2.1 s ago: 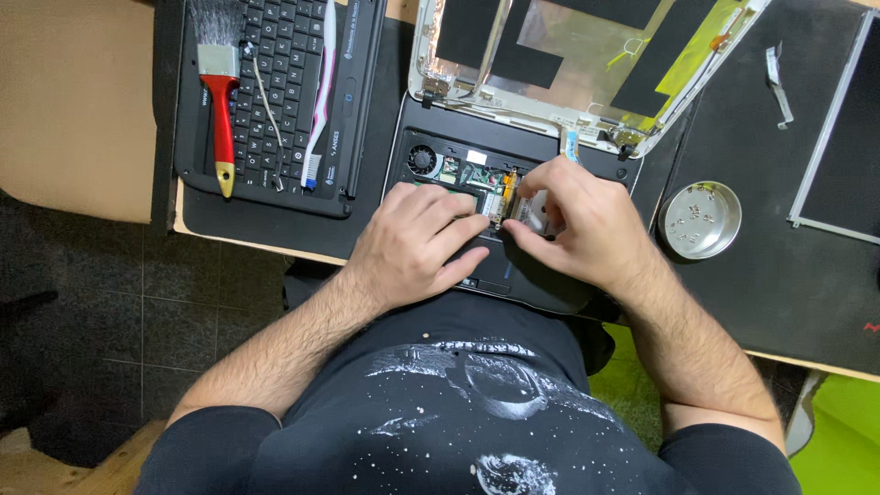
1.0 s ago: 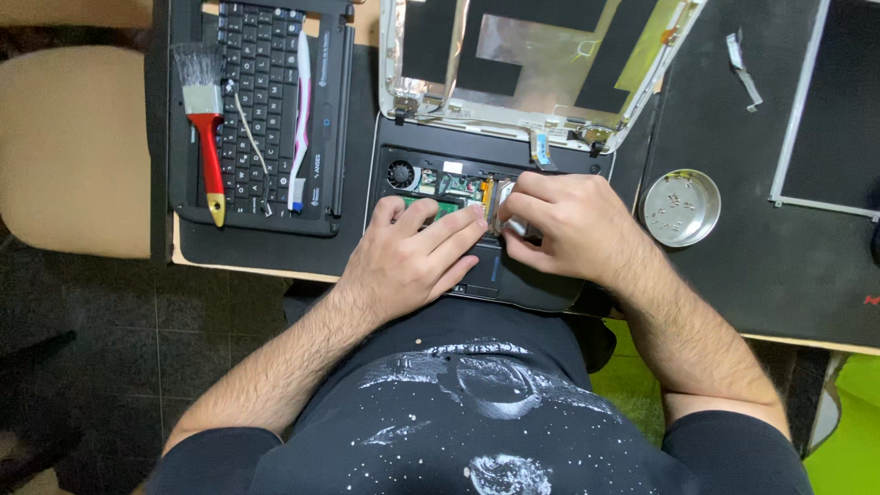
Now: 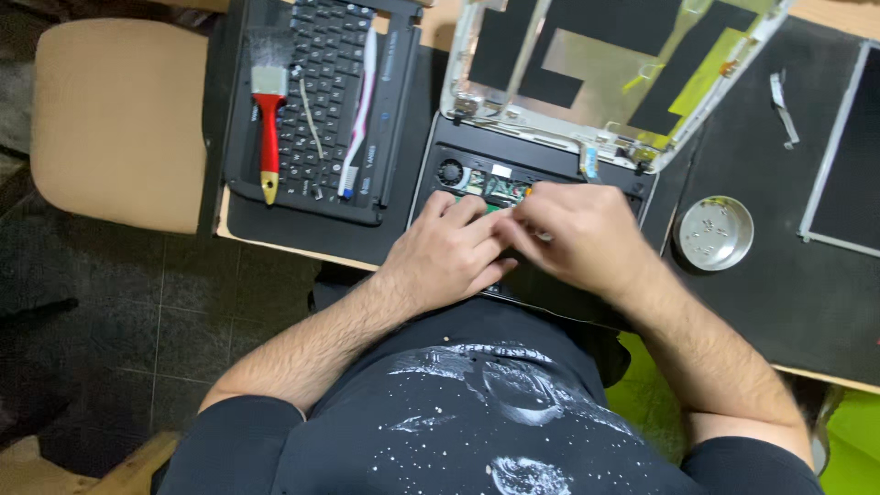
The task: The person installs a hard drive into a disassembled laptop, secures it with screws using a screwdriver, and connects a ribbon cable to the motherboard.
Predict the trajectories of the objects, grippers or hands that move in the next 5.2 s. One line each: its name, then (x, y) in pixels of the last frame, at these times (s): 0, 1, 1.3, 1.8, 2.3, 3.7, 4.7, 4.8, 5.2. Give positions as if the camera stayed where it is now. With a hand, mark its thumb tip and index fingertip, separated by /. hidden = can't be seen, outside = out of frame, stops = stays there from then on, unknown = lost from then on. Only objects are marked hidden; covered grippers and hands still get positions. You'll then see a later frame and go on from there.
red and orange screwdriver: hidden hidden (678, 129) (661, 146) (817, 237) (791, 297) (747, 291) (772, 300) (756, 291)
left hand: (516, 260)/(503, 239) (500, 290)/(516, 219) (496, 286)/(508, 217) (495, 298)/(505, 221) (508, 300)/(523, 223) (519, 249)/(522, 223) stops
right hand: (506, 219)/(522, 227) (610, 267)/(629, 257) (631, 245)/(634, 234) (653, 154)/(668, 123) (752, 246)/(782, 198) (755, 290)/(728, 298) (721, 280)/(707, 283) (739, 292)/(713, 288) (714, 273)/(743, 276)

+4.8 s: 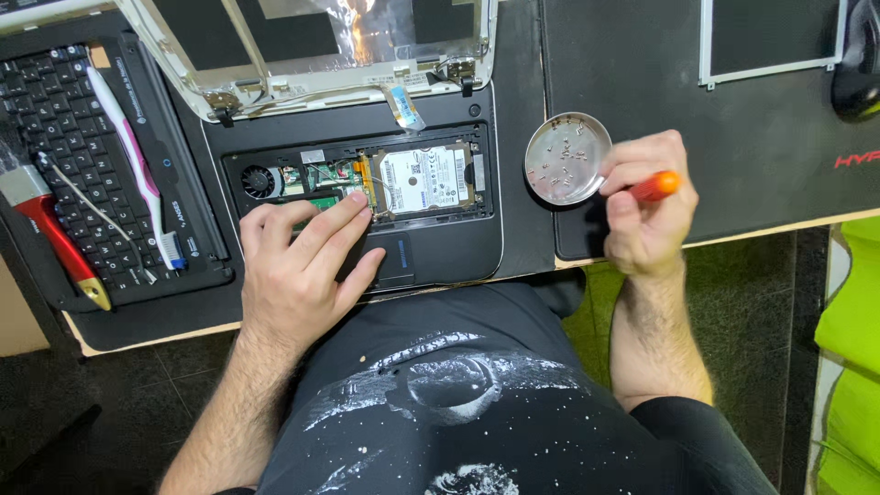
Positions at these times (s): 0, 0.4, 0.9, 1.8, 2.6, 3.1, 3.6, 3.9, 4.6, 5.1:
red and orange screwdriver: (649, 190) (627, 187) (636, 191) (650, 200) (611, 179) (619, 207) (393, 176) (382, 178) stops
right hand: (621, 191)/(604, 193) (592, 179)/(622, 169) (622, 202)/(556, 166) (646, 208)/(634, 188) (593, 171)/(605, 163) (611, 204)/(613, 184) (395, 183)/(405, 162) (382, 186)/(398, 159) stops

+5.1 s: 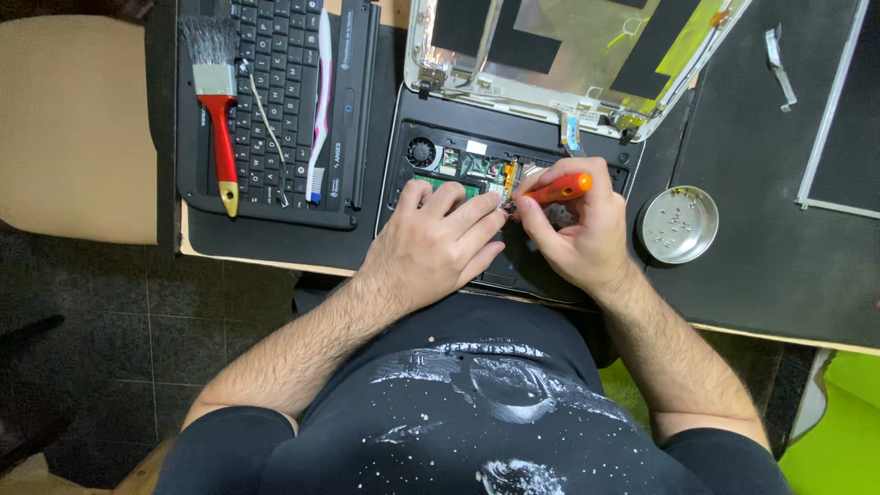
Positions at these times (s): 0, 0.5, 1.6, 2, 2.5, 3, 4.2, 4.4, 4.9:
red and orange screwdriver: (553, 191) (554, 198) (514, 205) (510, 208) (528, 205) (532, 202) (528, 202) (582, 187) (735, 134)
right hand: (524, 195)/(548, 177) (525, 197)/(549, 171) (508, 208)/(498, 185) (502, 213)/(499, 204) (513, 208)/(535, 197) (512, 212)/(534, 192) (507, 203)/(531, 195) (566, 191)/(638, 163) (720, 131)/(727, 97)

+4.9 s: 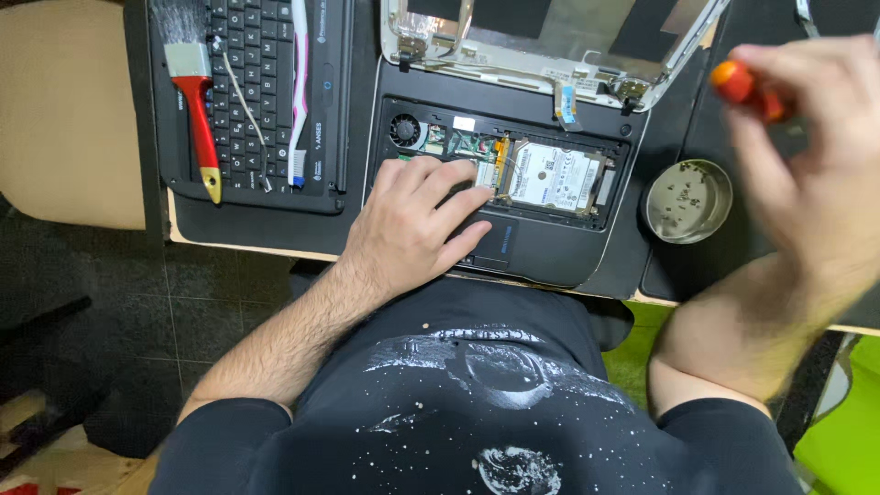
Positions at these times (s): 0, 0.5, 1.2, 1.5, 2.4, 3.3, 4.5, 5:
left hand: (487, 222)/(484, 194) (501, 190)/(489, 190) (510, 189)/(494, 193) (507, 189)/(496, 189) (494, 179)/(492, 178) (487, 170)/(480, 169) (506, 202)/(490, 195) (506, 208)/(490, 200)
right hand: (736, 90)/(745, 50) (728, 104)/(738, 83) (614, 159)/(621, 139) (527, 186)/(536, 176) (511, 183)/(516, 177) (510, 163)/(525, 170) stops

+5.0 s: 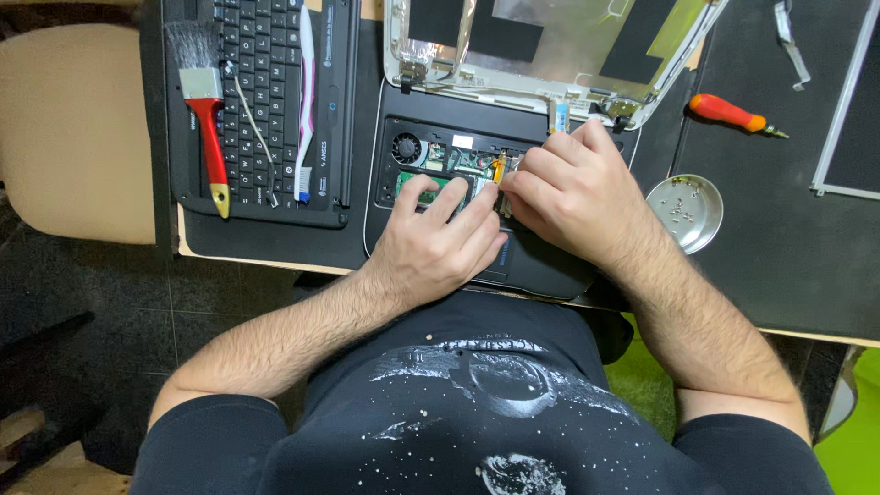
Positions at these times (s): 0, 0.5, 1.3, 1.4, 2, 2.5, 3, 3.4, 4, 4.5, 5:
left hand: (502, 226)/(487, 218) (503, 228)/(493, 217) (502, 230)/(495, 216) (502, 228)/(495, 215) (502, 231)/(487, 224) (498, 231)/(487, 223) (483, 215)/(463, 203) (482, 217)/(466, 193) (490, 216)/(473, 176) (477, 207)/(477, 175) (465, 202)/(462, 183)
right hand: (506, 178)/(523, 187) (511, 179)/(521, 186) (514, 177)/(522, 183) (513, 176)/(521, 182) (513, 178)/(513, 182) (528, 166)/(521, 170) (515, 175)/(501, 165) (508, 184)/(493, 167) (503, 184)/(497, 182) (497, 188)/(493, 180) (494, 191)/(490, 177)

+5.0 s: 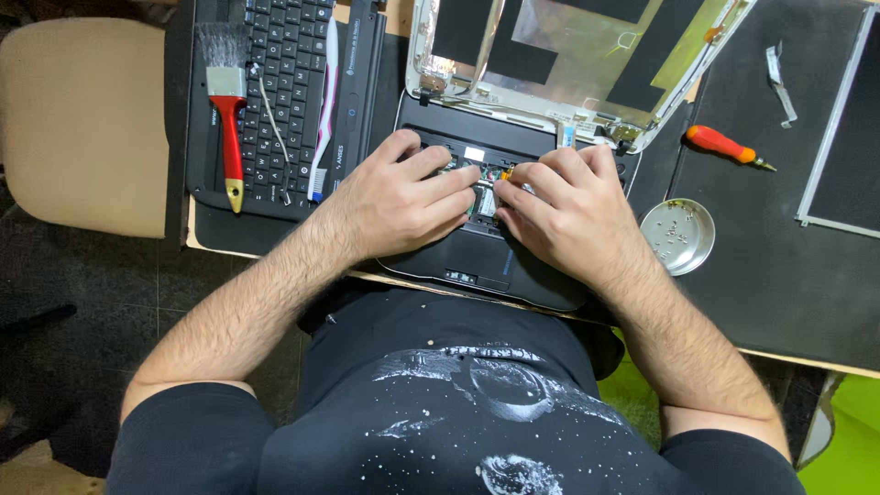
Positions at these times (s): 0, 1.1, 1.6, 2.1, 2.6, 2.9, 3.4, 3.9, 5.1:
red and orange screwdriver: (727, 147) (727, 147) (727, 147) (727, 147) (727, 147) (727, 147) (726, 145) (772, 225) (710, 226)
round metal screw dish: (677, 237) (677, 237) (677, 237) (677, 237) (677, 237) (677, 237) (677, 237) (677, 237) (663, 215)
left hand: (474, 209)/(472, 191) (472, 224)/(472, 205) (473, 234)/(456, 188) (458, 249)/(450, 220) (458, 243)/(452, 222) (454, 236)/(445, 222) (457, 236)/(450, 226) (459, 241)/(449, 227) (505, 253)/(493, 239)
right hand: (502, 200)/(499, 186) (507, 198)/(507, 192) (587, 304)/(579, 284) (600, 275)/(597, 277) (649, 301)/(619, 281) (710, 156)/(730, 134) (709, 149)/(720, 132) (730, 231)/(745, 210) (635, 257)/(701, 226)

